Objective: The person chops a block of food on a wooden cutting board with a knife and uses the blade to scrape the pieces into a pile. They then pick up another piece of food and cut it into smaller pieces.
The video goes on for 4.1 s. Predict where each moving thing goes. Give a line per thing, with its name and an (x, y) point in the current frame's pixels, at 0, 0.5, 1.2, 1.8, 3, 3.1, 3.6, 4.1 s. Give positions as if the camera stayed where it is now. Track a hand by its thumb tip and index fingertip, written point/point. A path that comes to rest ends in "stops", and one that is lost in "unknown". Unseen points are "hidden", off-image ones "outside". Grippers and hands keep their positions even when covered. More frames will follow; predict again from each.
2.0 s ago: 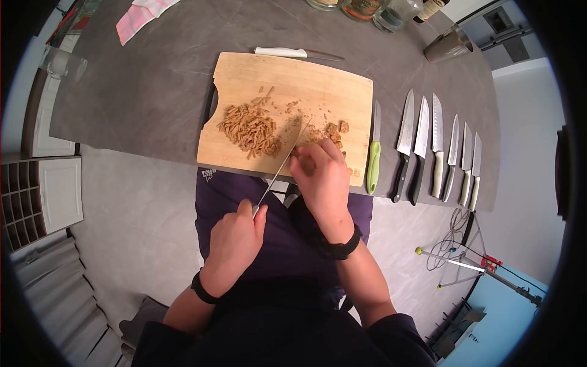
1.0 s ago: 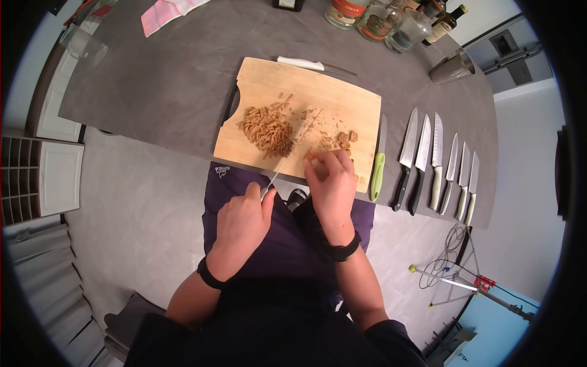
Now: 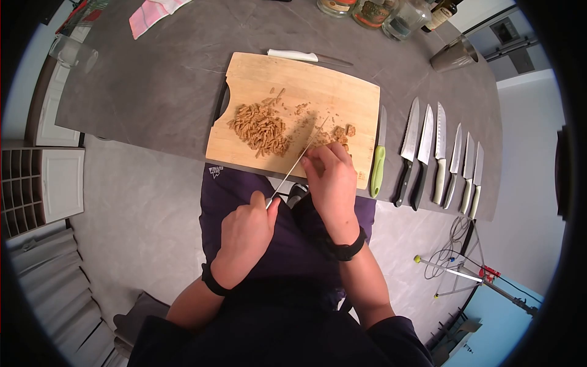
chef's knife with a long steel blade: (289, 173) (297, 162) (286, 162) (293, 166) (294, 166) (294, 167) (301, 156) (287, 153)
left hand: (277, 202)/(259, 212) (286, 188)/(267, 198) (275, 194)/(258, 205) (281, 197)/(263, 207) (284, 193)/(267, 204) (285, 192)/(267, 203) (290, 182)/(272, 192) (278, 183)/(261, 192)

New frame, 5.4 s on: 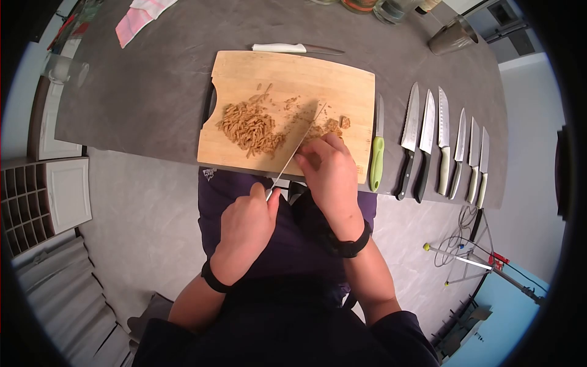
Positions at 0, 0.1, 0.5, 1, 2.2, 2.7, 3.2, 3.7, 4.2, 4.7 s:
chef's knife with a long steel blade: (289, 161) (295, 152) (279, 149) (289, 163) (291, 161) (289, 158) (264, 156) (258, 156) (260, 161) (263, 162)
left hand: (277, 191)/(260, 202) (282, 185)/(264, 196) (272, 179)/(255, 190) (278, 195)/(260, 206) (279, 192)/(260, 204) (280, 184)/(262, 197) (254, 190)/(240, 202) (247, 193)/(234, 205) (248, 196)/(235, 207) (252, 197)/(237, 208)
right hand: (301, 158)/(308, 153) (302, 159)/(306, 154) (302, 159)/(308, 153) (303, 158)/(309, 151) (303, 158)/(307, 154) (301, 160)/(307, 158) (290, 152)/(294, 149) (352, 135)/(350, 120) (351, 129)/(350, 117) (335, 138)/(345, 131)

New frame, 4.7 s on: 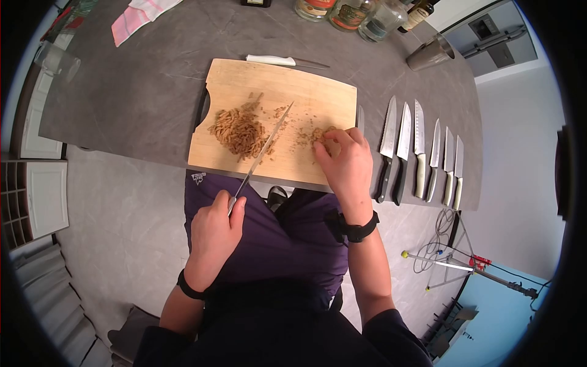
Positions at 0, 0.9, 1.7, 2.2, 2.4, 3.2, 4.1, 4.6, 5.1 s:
chef's knife with a long steel blade: (254, 165) (254, 167) (258, 169) (260, 170) (261, 170) (268, 171) (270, 178) (273, 170) (278, 159)
brown food chunk: (322, 139) (306, 153) (300, 156) (293, 161) (295, 161) (290, 157) (291, 155) stops
left hand: (243, 199)/(228, 210) (243, 199)/(228, 211) (245, 201)/(230, 212) (249, 202)/(233, 213) (250, 202)/(234, 213) (255, 203)/(238, 214) (259, 209)/(243, 219) (263, 201)/(245, 212) (267, 186)/(249, 196)
right hand: (321, 145)/(330, 138) (306, 159)/(309, 150) (307, 162)/(306, 153) (296, 165)/(299, 151) (307, 169)/(306, 154) (293, 166)/(298, 156) (289, 163)/(293, 156) stops

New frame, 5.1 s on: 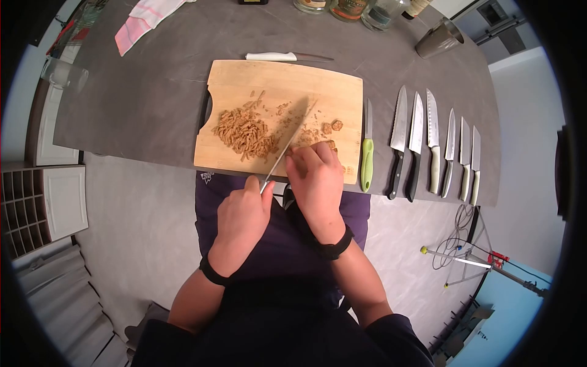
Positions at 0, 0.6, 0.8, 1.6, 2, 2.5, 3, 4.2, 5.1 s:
left hand: (271, 184)/(254, 195) (269, 195)/(252, 206) (269, 197)/(251, 208) (271, 191)/(254, 201) (269, 182)/(253, 192) (268, 194)/(251, 204) (268, 199)/(251, 209) (275, 189)/(258, 199) (271, 191)/(255, 201)

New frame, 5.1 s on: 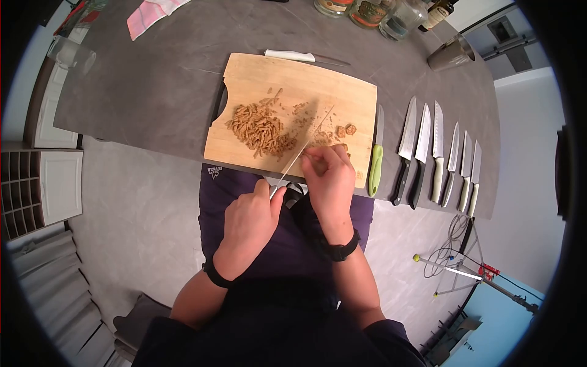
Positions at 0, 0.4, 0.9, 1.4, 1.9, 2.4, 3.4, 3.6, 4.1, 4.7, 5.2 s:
chef's knife with a long steel blade: (294, 161) (295, 162) (293, 164) (293, 165) (293, 165) (293, 165) (289, 172) (286, 174) (274, 191) (275, 188) (261, 176)

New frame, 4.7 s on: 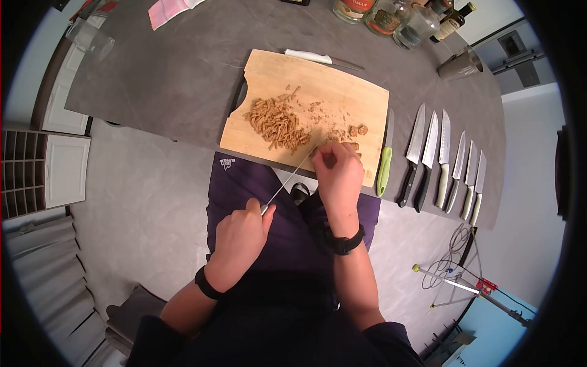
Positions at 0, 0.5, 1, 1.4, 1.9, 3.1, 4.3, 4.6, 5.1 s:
chef's knife with a long steel blade: (287, 181) (275, 168) (278, 170) (286, 157) (279, 161) (282, 162) (293, 171) stops
small brown food chunk: (353, 131) (353, 131) (353, 131) (353, 131) (353, 131) (357, 131) (316, 151) stops
left hand: (272, 210)/(253, 220) (262, 198)/(243, 208) (265, 200)/(246, 211) (273, 185)/(254, 197) (268, 188)/(252, 198) (268, 190)/(252, 200) (277, 201)/(261, 210) stops
right hand: (319, 155)/(323, 156) (317, 158)/(320, 153) (307, 149)/(309, 145) (313, 149)/(317, 144) (313, 166)/(316, 160) (358, 135)/(359, 130) (316, 158)/(324, 149) stops

